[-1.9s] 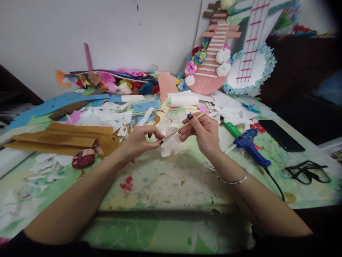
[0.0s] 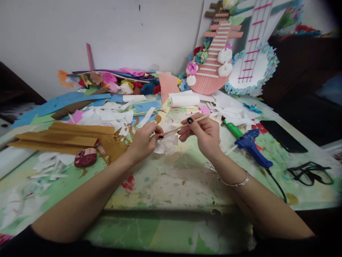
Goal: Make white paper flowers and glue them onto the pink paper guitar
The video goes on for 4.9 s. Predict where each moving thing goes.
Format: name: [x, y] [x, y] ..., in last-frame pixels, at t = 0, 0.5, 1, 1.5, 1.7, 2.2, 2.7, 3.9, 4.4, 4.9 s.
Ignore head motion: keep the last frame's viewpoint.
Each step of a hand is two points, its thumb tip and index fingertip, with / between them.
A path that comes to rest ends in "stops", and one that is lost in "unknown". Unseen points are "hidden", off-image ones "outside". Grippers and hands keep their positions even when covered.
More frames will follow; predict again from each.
white paper flower: [167, 141] [169, 141] [171, 141] [170, 137] [169, 133] [164, 129] [163, 129] [171, 140] [173, 147] [174, 149]
thin wooden stick: [184, 126] [184, 124] [184, 123] [185, 122] [185, 122] [181, 122] [180, 121] [180, 107] [172, 117] [163, 120]
left hand: [159, 134]/[161, 136] [162, 133]/[163, 135] [160, 134]/[165, 135] [161, 133]/[165, 131] [165, 132]/[164, 128] [162, 129]/[159, 125] [159, 127]/[157, 123] [168, 139]/[166, 135] [172, 146]/[171, 143] [174, 149]/[174, 148]
right hand: [189, 117]/[185, 125] [185, 120]/[187, 122] [188, 117]/[190, 119] [187, 118]/[190, 120] [186, 120]/[187, 120] [185, 121]/[186, 120] [187, 118]/[185, 119] [190, 125]/[191, 121] [175, 134]/[179, 136] [176, 134]/[179, 134]

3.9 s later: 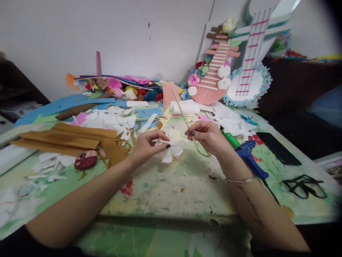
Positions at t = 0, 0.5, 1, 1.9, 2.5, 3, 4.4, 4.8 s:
white paper flower: [172, 146] [174, 153] [175, 155] [173, 153] [171, 153] [164, 147] [166, 157] [167, 158]
thin wooden stick: [183, 116] [174, 124] [166, 127] [165, 133] [164, 132] [162, 137] [160, 141] [161, 141]
left hand: [170, 146]/[168, 142] [173, 152]/[172, 150] [175, 155]/[175, 154] [172, 151]/[172, 147] [171, 150]/[170, 144] [168, 136]/[165, 135] [171, 142]/[169, 141] [171, 144]/[169, 144]
right hand: [191, 133]/[192, 130] [177, 141]/[180, 143] [177, 141]/[180, 141] [181, 140]/[171, 135] [183, 139]/[171, 133] [177, 142]/[166, 137] [174, 143]/[182, 152] [174, 144]/[181, 153]

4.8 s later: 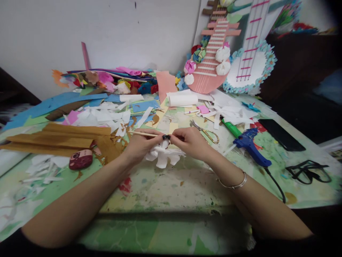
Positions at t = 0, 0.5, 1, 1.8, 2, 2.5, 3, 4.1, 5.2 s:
white paper flower: [164, 153] [165, 152] [165, 150] [164, 145] [162, 144] [161, 144] [160, 143] [159, 142] [161, 145]
thin wooden stick: [156, 135] [154, 137] [155, 135] [156, 131] [156, 130] [156, 130] [156, 130] [158, 131] [163, 139]
left hand: [167, 138]/[166, 137] [167, 139]/[166, 137] [168, 138]/[167, 133] [167, 135]/[164, 132] [166, 133]/[164, 132] [164, 134]/[164, 132] [161, 134]/[163, 131] [160, 132]/[160, 128] [163, 138]/[161, 131]
right hand: [171, 137]/[178, 147] [168, 138]/[173, 145] [169, 137]/[174, 141] [174, 133]/[168, 135] [172, 135]/[167, 136] [171, 136]/[170, 140] [172, 136]/[167, 139] stops

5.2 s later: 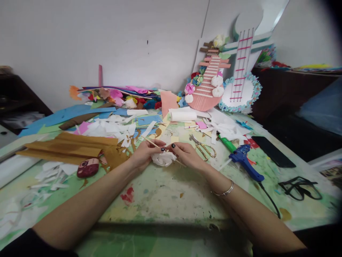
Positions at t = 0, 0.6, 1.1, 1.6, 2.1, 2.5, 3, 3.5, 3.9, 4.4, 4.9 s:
white paper flower: [164, 157] [165, 157] [165, 157] [164, 157] [164, 157] [164, 157] [164, 157] [163, 154] [158, 149] stops
thin wooden stick: [165, 151] [163, 149] [165, 147] [165, 147] [165, 147] [164, 147] [164, 147] [166, 145] [174, 146] stops
left hand: [165, 150]/[164, 144] [167, 149]/[164, 144] [168, 147]/[165, 146] [167, 148]/[164, 147] [167, 148]/[163, 147] [166, 148]/[163, 148] [167, 148]/[164, 147] [166, 145]/[163, 145] [160, 140]/[155, 141] stops
right hand: [171, 145]/[167, 152] [172, 155]/[165, 154] [172, 152]/[162, 149] [170, 152]/[162, 153] [170, 152]/[162, 153] [170, 153]/[161, 150] [170, 153]/[161, 151] [178, 150]/[167, 146] [182, 148]/[173, 148] [182, 146]/[175, 144] [182, 146]/[175, 144]

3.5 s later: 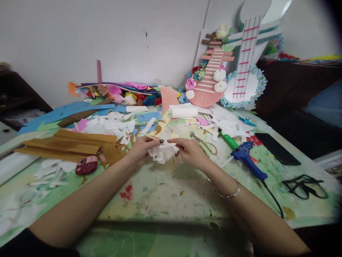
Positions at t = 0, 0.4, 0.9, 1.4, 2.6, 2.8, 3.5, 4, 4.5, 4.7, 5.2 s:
white paper flower: [163, 151] [157, 147] [157, 145] [156, 145] [157, 140] [163, 142] [169, 154] [171, 153] [170, 156] [170, 157] [173, 162]
thin wooden stick: [166, 142] [174, 143] [176, 141] [175, 141] [174, 124] [176, 126] [169, 129] [171, 128] [169, 135] [177, 130] [169, 126]
left hand: [165, 142]/[163, 142] [160, 137]/[155, 138] [159, 137]/[155, 136] [157, 137]/[154, 136] [156, 134]/[152, 135] [161, 137]/[158, 138] [171, 150]/[170, 142] [170, 147]/[169, 144] [168, 149]/[166, 144] [170, 149]/[166, 145] [173, 154]/[169, 148]
right hand: [178, 147]/[166, 143] [182, 146]/[173, 146] [183, 144]/[175, 142] [182, 143]/[176, 141] [178, 136]/[182, 138] [168, 143]/[174, 141] [174, 149]/[173, 145] [175, 148]/[173, 143] [175, 154]/[174, 149] [175, 146]/[176, 142] [171, 147]/[174, 148]

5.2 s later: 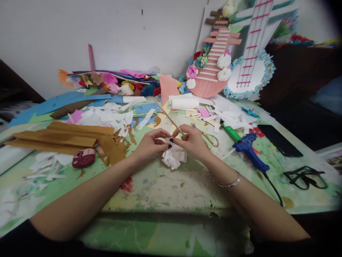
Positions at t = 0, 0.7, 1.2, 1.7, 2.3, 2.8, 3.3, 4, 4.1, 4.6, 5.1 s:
white paper flower: [174, 154] [167, 150] stops
thin wooden stick: [169, 117] [170, 134] stops
left hand: [173, 147]/[169, 140] [166, 142]/[166, 135] [166, 143]/[165, 135] [161, 131]/[162, 132] [162, 133]/[164, 136] [161, 131]/[162, 135] [161, 133]/[162, 134] [158, 134]/[161, 136] [158, 134]/[161, 137] [160, 135]/[161, 138] [161, 137]/[161, 139]
right hand: [171, 139]/[174, 140] [182, 135]/[177, 136] [183, 135]/[178, 135] [181, 134]/[176, 136] [183, 134]/[179, 136] [180, 134]/[179, 138] stops

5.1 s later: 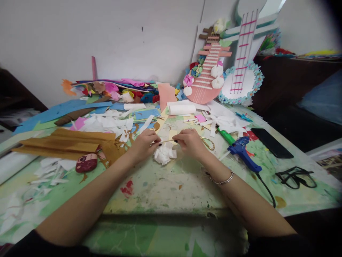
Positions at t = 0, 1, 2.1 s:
right hand: [178, 139]/[172, 140] [177, 137]/[170, 139] [174, 140]/[164, 139]

